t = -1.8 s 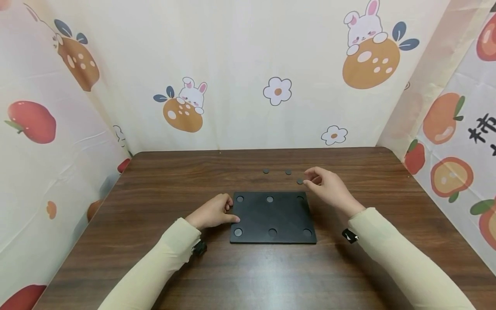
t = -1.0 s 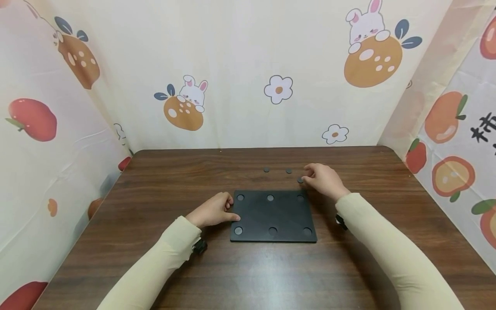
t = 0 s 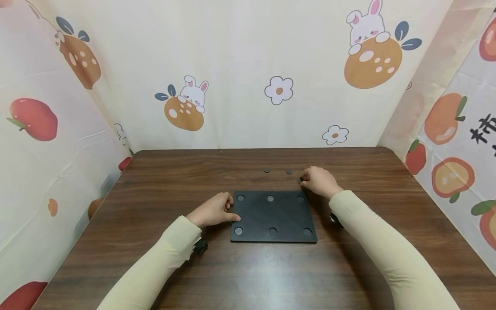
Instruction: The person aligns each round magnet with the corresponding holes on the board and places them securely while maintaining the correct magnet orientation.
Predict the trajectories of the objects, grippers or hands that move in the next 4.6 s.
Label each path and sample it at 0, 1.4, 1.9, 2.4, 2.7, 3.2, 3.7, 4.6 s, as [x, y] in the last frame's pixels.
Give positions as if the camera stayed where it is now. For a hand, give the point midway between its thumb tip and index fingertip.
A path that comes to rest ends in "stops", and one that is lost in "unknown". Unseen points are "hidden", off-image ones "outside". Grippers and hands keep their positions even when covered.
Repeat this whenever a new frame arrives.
round dark gray magnet: [301, 180] [301, 181] [296, 184] [291, 191] [288, 197] [281, 209] [274, 221] [272, 231]
right hand: [303, 182] [303, 182] [298, 186] [293, 195] [291, 201] [283, 213] [276, 224] [274, 235]

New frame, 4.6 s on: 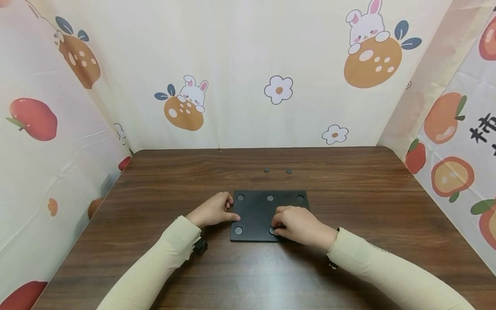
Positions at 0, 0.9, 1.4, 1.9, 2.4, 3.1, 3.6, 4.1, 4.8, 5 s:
right hand: [274, 234] [274, 234] [274, 234] [273, 219] [280, 191] [286, 169] [290, 167] [292, 168] stops

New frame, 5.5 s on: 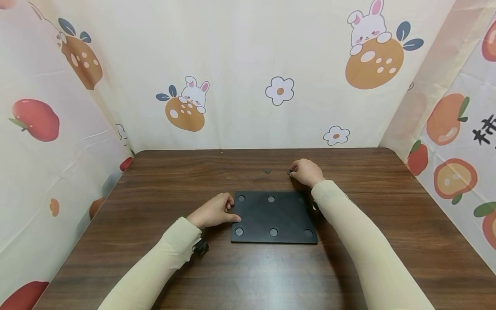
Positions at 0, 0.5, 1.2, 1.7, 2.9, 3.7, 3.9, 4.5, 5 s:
round dark gray magnet: [291, 173] [291, 173] [292, 175] [291, 176] [295, 191] [300, 197] stops
right hand: [291, 172] [292, 172] [294, 175] [293, 176] [297, 192] [302, 198] stops

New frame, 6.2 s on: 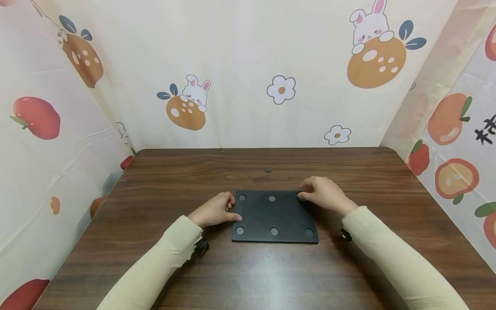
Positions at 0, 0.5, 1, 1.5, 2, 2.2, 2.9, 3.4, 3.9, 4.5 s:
right hand: [300, 193] [293, 178] [284, 169] [273, 166] [270, 165] [270, 165] [267, 169] [267, 170] [267, 170] [269, 175]

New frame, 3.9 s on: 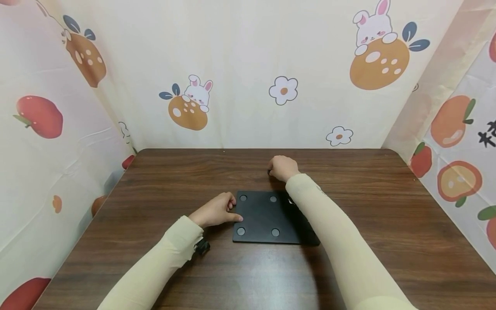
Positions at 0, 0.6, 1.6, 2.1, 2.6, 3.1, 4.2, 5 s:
round dark gray magnet: [270, 171] [271, 173] [277, 178] [283, 182] [288, 188] [294, 195] [311, 212] [313, 228]
right hand: [269, 171] [271, 176] [277, 178] [282, 184] [288, 191] [295, 199] [312, 216] [315, 231]

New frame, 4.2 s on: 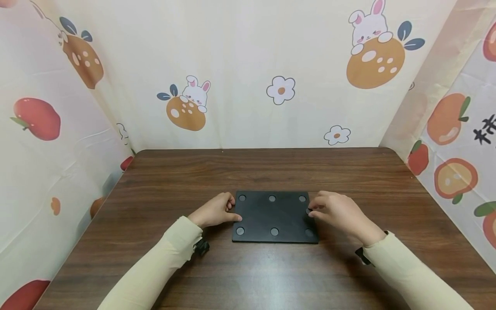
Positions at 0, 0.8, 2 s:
round dark gray magnet: [309, 211] [311, 226] [309, 232]
right hand: [310, 215] [314, 230] [312, 236]

